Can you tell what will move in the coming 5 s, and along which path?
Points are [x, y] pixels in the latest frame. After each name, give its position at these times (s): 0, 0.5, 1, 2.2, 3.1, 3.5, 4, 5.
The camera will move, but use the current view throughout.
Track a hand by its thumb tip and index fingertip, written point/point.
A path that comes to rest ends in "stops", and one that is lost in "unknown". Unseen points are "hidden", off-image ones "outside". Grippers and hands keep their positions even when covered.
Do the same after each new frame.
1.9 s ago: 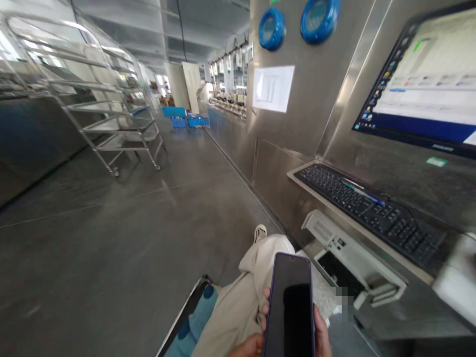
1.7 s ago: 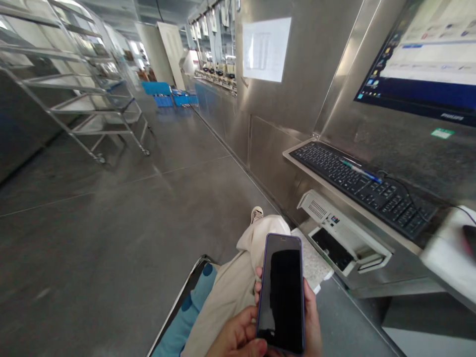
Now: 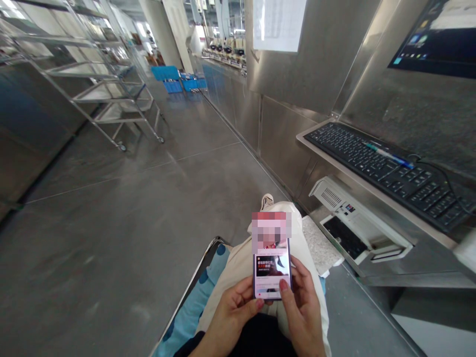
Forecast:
right hand: [284, 280]/[290, 259] [276, 292]/[283, 261] [289, 286]/[297, 262] [275, 300]/[269, 282] [286, 278]/[286, 264] [293, 282]/[294, 268] stops

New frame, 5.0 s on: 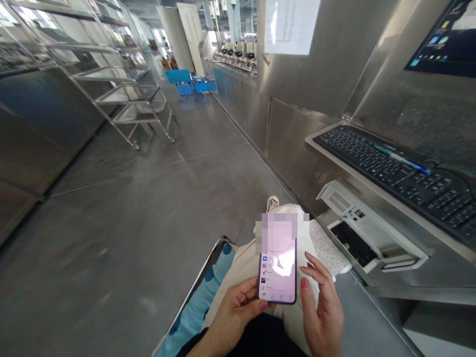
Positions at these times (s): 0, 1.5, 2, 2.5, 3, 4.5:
smartphone in purple case: [278, 262] [278, 262] [278, 262] [278, 261] [278, 261] [285, 268]
left hand: [270, 301]/[276, 273] [268, 303]/[273, 275] [269, 304]/[276, 277] [268, 304]/[274, 275] [269, 304]/[274, 275] [278, 316]/[288, 295]
right hand: [303, 283]/[301, 272] [305, 285]/[302, 272] [293, 284]/[298, 260] [277, 302]/[289, 261] [286, 289]/[288, 261] [295, 262]/[297, 234]

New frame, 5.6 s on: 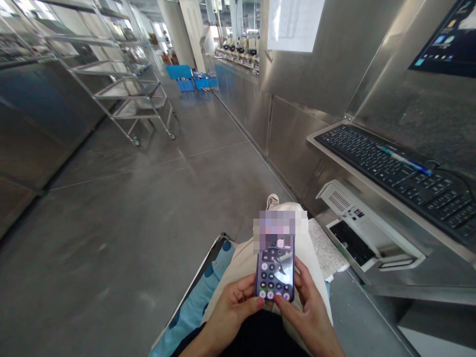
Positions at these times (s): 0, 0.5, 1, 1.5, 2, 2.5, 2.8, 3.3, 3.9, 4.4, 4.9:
right hand: [276, 294]/[290, 256] [280, 283]/[283, 261] [289, 280]/[283, 261] [281, 287]/[284, 260] [275, 301]/[285, 260] [276, 297]/[285, 260] [278, 287]/[282, 262] [294, 277]/[283, 268] [274, 288]/[286, 261] stops

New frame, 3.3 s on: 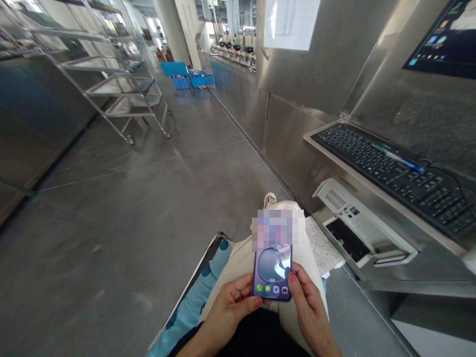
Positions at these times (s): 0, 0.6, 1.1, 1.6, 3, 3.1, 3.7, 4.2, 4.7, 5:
left hand: [266, 299]/[272, 274] [268, 302]/[274, 274] [269, 300]/[273, 270] [269, 302]/[273, 270] [266, 301]/[272, 273] [266, 300]/[272, 273] [269, 301]/[273, 271] [267, 301]/[271, 270] [267, 305]/[273, 275] [269, 308]/[276, 279]
right hand: [291, 274]/[280, 266] [271, 285]/[283, 259] [271, 283]/[281, 259] [269, 285]/[281, 261] [276, 277]/[281, 259] [278, 275]/[281, 259] [266, 284]/[283, 258] [273, 280]/[285, 258] [293, 271]/[283, 261] [297, 268]/[280, 263]

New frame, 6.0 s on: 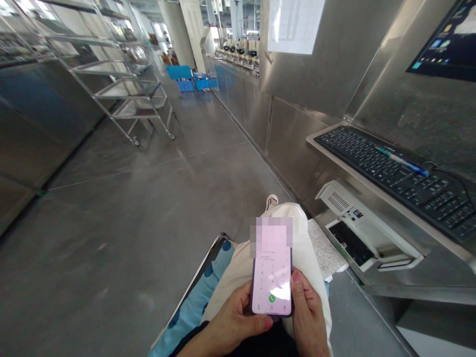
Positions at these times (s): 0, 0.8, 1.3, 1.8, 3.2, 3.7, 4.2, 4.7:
smartphone in purple case: [272, 269] [243, 294] [246, 297] [249, 296] [250, 290] [239, 283] [237, 282] [243, 293]
left hand: [271, 322]/[278, 280] [220, 284]/[260, 289] [221, 299]/[252, 275] [223, 298]/[253, 278] [221, 295]/[259, 269] [221, 272]/[256, 281] [219, 271]/[258, 286] [223, 284]/[254, 279]
right hand: [292, 274]/[279, 266] [276, 300]/[271, 274] [258, 318]/[244, 307] [254, 318]/[242, 302] [252, 336]/[238, 331] outside outside [268, 344]/[254, 340]

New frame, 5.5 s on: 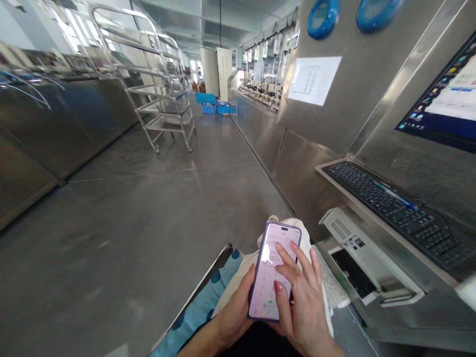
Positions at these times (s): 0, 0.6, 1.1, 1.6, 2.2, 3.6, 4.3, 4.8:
smartphone in purple case: [274, 271] [261, 260] [263, 261] [264, 264] [270, 268] [263, 262] stops
left hand: [258, 264]/[278, 262] [246, 255]/[277, 264] [246, 256]/[280, 264] [250, 256]/[277, 266] [254, 261]/[271, 270] [247, 256]/[280, 267] stops
right hand: [280, 284]/[274, 272] [295, 324]/[282, 315] [285, 330]/[273, 322] [292, 325]/[278, 319] [274, 292]/[266, 282] [289, 326]/[276, 319] [291, 323]/[280, 315] [294, 314]/[292, 304]

